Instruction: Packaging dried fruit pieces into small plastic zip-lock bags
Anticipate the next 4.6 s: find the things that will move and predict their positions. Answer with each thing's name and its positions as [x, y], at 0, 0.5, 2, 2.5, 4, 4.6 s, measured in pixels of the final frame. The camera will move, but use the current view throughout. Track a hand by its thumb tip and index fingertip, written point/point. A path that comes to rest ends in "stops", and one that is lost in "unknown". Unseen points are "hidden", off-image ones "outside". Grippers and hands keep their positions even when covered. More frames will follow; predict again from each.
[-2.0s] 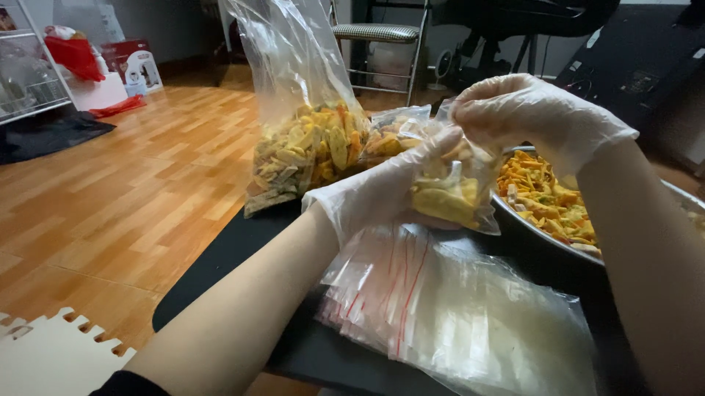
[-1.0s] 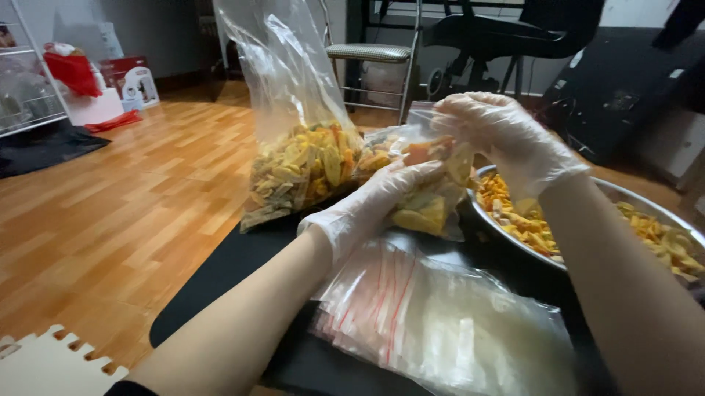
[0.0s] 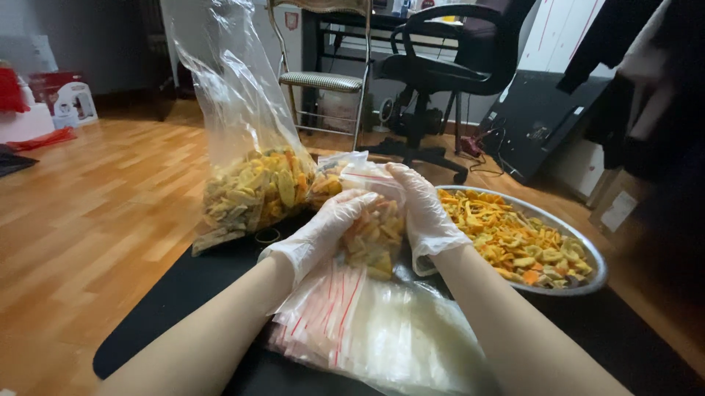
left hand: [392, 195]/[391, 196] [378, 201]/[376, 203] [363, 191]/[361, 192] [361, 182]/[356, 184] [357, 184]/[349, 182] [367, 187]/[360, 186]
right hand: [384, 167]/[378, 165] [384, 182]/[386, 173] [397, 187]/[399, 177] [395, 182]/[396, 180] [385, 179]/[384, 179] [376, 180]/[377, 183]

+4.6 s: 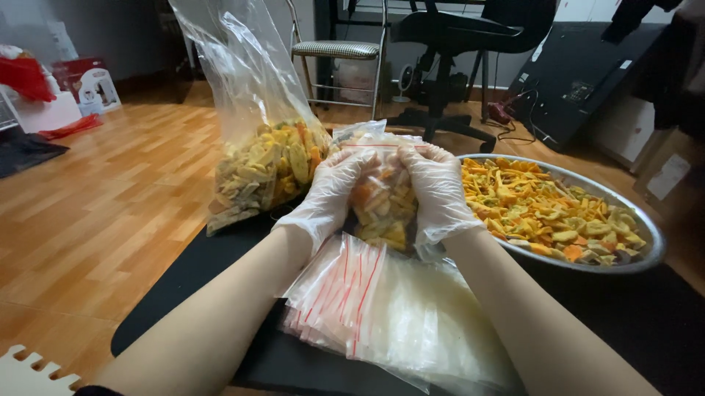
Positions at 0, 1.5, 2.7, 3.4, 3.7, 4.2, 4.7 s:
left hand: [383, 154]/[376, 153] [385, 151]/[376, 151] [391, 152]/[382, 149] [389, 153]/[380, 155] [365, 159]/[358, 158] [366, 149]/[362, 152] [360, 148]/[358, 153]
right hand: [393, 145]/[395, 149] [384, 151]/[391, 151] [380, 157]/[386, 156] [390, 153]/[396, 154] [398, 150]/[403, 152] [402, 150]/[402, 154] [405, 149]/[406, 151]

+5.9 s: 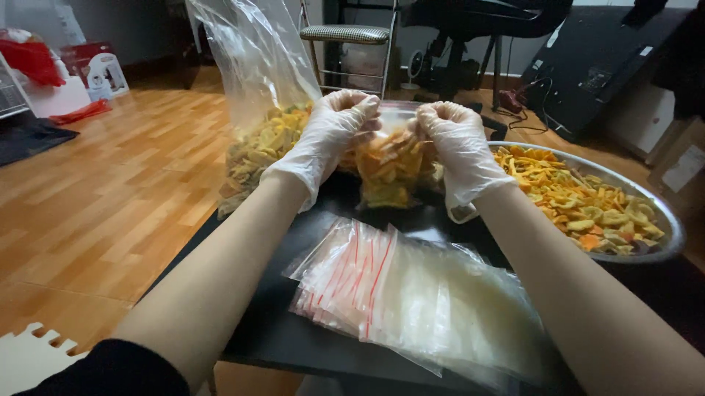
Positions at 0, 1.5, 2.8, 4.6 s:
small zip-lock bag filled with dried fruit: [391, 157] [403, 163] [402, 122] [366, 117]
left hand: [380, 98]/[372, 101] [412, 125]/[395, 107] [410, 92]/[406, 105] [363, 97]/[344, 55]
right hand: [416, 114]/[413, 119] [417, 115]/[421, 113] [431, 97]/[430, 118] [447, 118]/[444, 115]

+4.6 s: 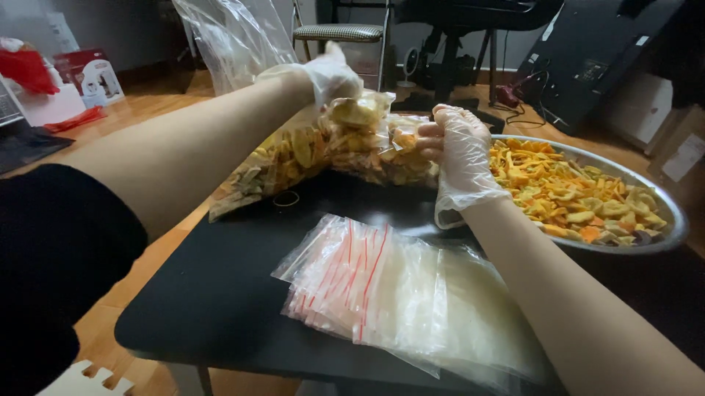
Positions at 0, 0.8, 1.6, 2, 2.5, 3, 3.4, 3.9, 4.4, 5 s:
small zip-lock bag filled with dried fruit: [357, 113] [366, 112] [367, 102] stops
empty clear zip-lock bag: [432, 303] [432, 303] [432, 303] [432, 301] [427, 297] [377, 171] [398, 179] [400, 182] [407, 183] [410, 185]
left hand: [352, 93]/[331, 51] [375, 95]/[380, 98] [395, 260]/[408, 235] [383, 271]/[386, 241] [396, 254]/[399, 236] [364, 144]/[365, 141] [402, 132]/[398, 144] [398, 136]/[390, 146] [404, 129]/[393, 139] [404, 127]/[399, 131]
right hand: [438, 112]/[435, 109] [431, 117]/[435, 108] [427, 122]/[428, 113] [423, 124]/[423, 114] [420, 129]/[419, 119] [409, 113]/[409, 111] [392, 128]/[392, 130] [388, 133]/[389, 139] [383, 146]/[386, 137] [386, 140]/[390, 131]

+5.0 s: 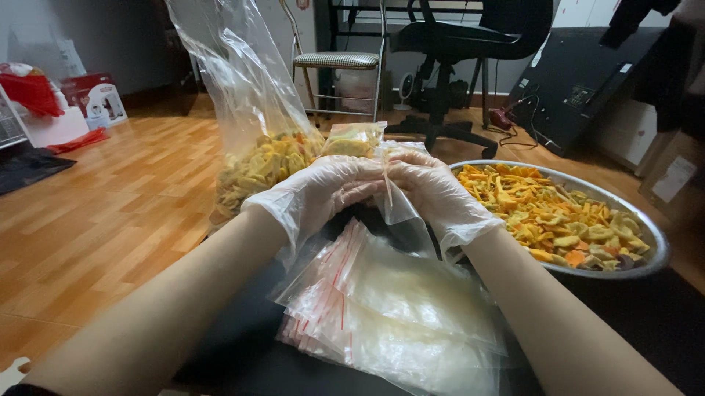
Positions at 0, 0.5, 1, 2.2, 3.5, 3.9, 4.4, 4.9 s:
empty clear zip-lock bag: [402, 209] [401, 209] [397, 210] [381, 212] [365, 196] [376, 193] [391, 194] [374, 177]
left hand: [395, 155]/[392, 158] [391, 160]/[392, 161] [393, 165]/[388, 169] [376, 167]/[371, 179] [382, 143]/[385, 156] [404, 156]/[389, 167] [426, 172]/[420, 180] [368, 139]/[348, 128]
right hand: [379, 166]/[383, 158] [379, 168]/[385, 160] [373, 173]/[381, 164] [364, 180]/[372, 185] [405, 74]/[367, 140] [406, 112]/[378, 155] [423, 108]/[366, 151] [454, 108]/[372, 141]

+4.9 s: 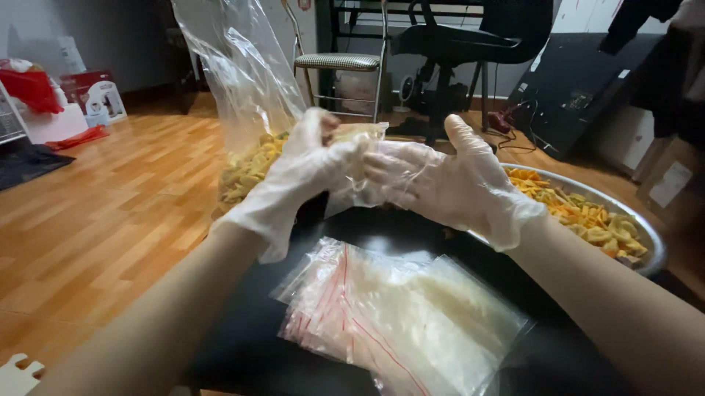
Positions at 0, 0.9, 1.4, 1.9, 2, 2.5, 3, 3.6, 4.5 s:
empty clear zip-lock bag: [372, 178] [346, 186] [307, 178] [312, 184] [310, 184] [391, 179] [417, 186] [419, 189] [419, 181]
left hand: [367, 141]/[348, 130] [326, 159]/[314, 132] [385, 223]/[393, 165] [390, 217]/[388, 167] [390, 217]/[385, 168] [398, 213]/[387, 168] [423, 217]/[414, 186] [432, 221]/[417, 183] [424, 207]/[426, 183]
right hand: [452, 112]/[371, 144] [414, 131]/[359, 167] [381, 103]/[356, 138] [403, 126]/[383, 146] [395, 113]/[341, 147] [471, 119]/[444, 147] [445, 195]/[457, 187] [455, 213]/[451, 194] [455, 179]/[458, 175]

